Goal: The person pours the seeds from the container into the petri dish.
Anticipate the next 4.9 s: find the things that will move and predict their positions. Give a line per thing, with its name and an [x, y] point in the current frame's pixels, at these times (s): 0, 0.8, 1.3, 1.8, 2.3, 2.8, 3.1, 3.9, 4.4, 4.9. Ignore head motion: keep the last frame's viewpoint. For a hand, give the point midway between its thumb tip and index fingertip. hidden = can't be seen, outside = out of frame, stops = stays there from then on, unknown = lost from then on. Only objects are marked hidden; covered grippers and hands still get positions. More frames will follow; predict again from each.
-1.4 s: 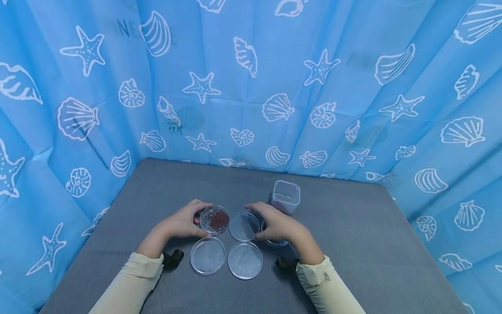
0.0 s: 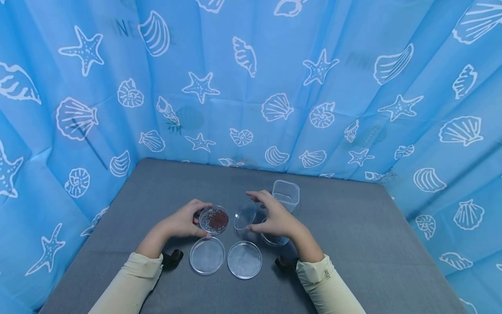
clear round petri dish lid: [247, 220] [248, 213] [249, 213] [250, 213] [246, 216] [230, 220] [223, 219] [218, 221] [219, 221] [214, 220]
right hand: [251, 209] [253, 207] [251, 211] [249, 209] [246, 218] [231, 224] [225, 224] stops

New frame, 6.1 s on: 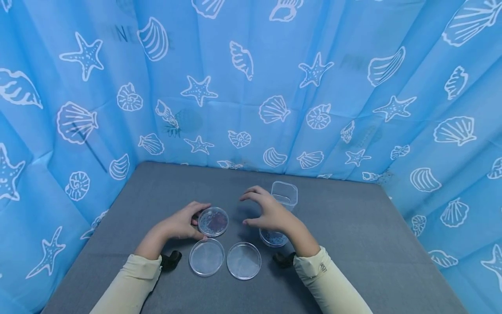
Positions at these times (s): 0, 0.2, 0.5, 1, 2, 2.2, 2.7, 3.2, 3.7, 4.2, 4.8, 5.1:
clear square seed container: [284, 197] [284, 197] [284, 197] [284, 197] [284, 197] [284, 197] [281, 198] [280, 198] [269, 198] [252, 205] [234, 221] [231, 226]
left hand: [214, 222] [213, 222] [213, 221] [205, 220] [204, 250] [206, 252] [210, 254] stops
right hand: [247, 212] [264, 202] [288, 195] [300, 195] [298, 195] [297, 195] [294, 198] [293, 198] [283, 199] [266, 205] [245, 221] [239, 226]

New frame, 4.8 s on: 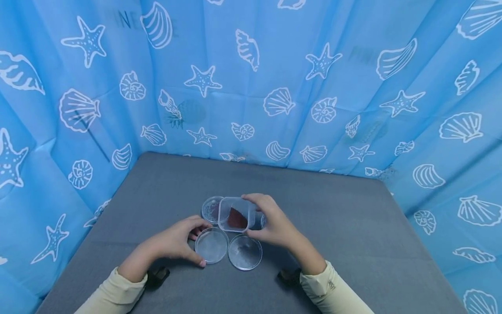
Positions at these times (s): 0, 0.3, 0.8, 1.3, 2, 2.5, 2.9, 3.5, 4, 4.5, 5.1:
clear square seed container: [237, 215] [234, 219] [232, 221] [230, 221] [228, 222] [226, 222] [226, 222] [227, 221] [227, 221] [225, 222] [229, 222]
right hand: [248, 214] [242, 220] [237, 224] [232, 227] [228, 228] [226, 227] [226, 227] [227, 227] [228, 227] [226, 228] [235, 223]

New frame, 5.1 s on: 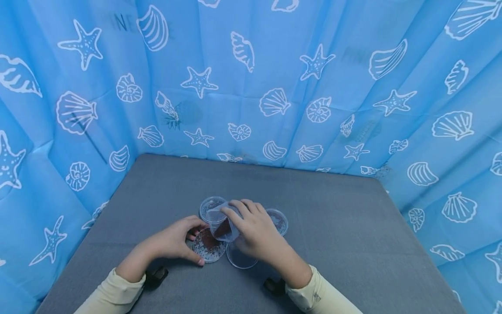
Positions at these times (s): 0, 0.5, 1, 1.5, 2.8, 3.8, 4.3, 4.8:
clear square seed container: [227, 222] [248, 196] [273, 191] [277, 193] stops
clear round petri dish lid: [243, 252] [243, 252] [243, 252] [243, 252] [244, 250] [243, 250] [248, 234] [255, 228]
right hand: [232, 222] [261, 197] [285, 191] [290, 193] [244, 243] [246, 248] [253, 228] [261, 219]

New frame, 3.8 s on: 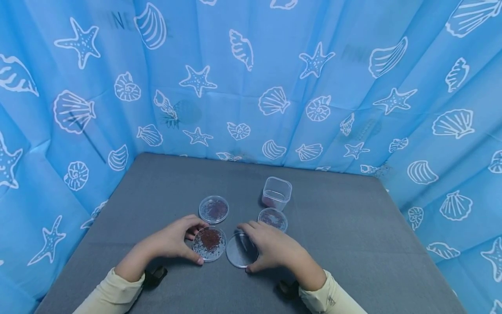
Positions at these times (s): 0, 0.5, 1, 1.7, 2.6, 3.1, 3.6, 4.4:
clear round petri dish lid: [242, 249] [247, 233] [254, 227] [256, 225] [222, 246] [217, 247] [213, 245] [210, 243]
right hand: [246, 247] [252, 228] [260, 219] [258, 224] [223, 255] [218, 256] [223, 251] [220, 248]

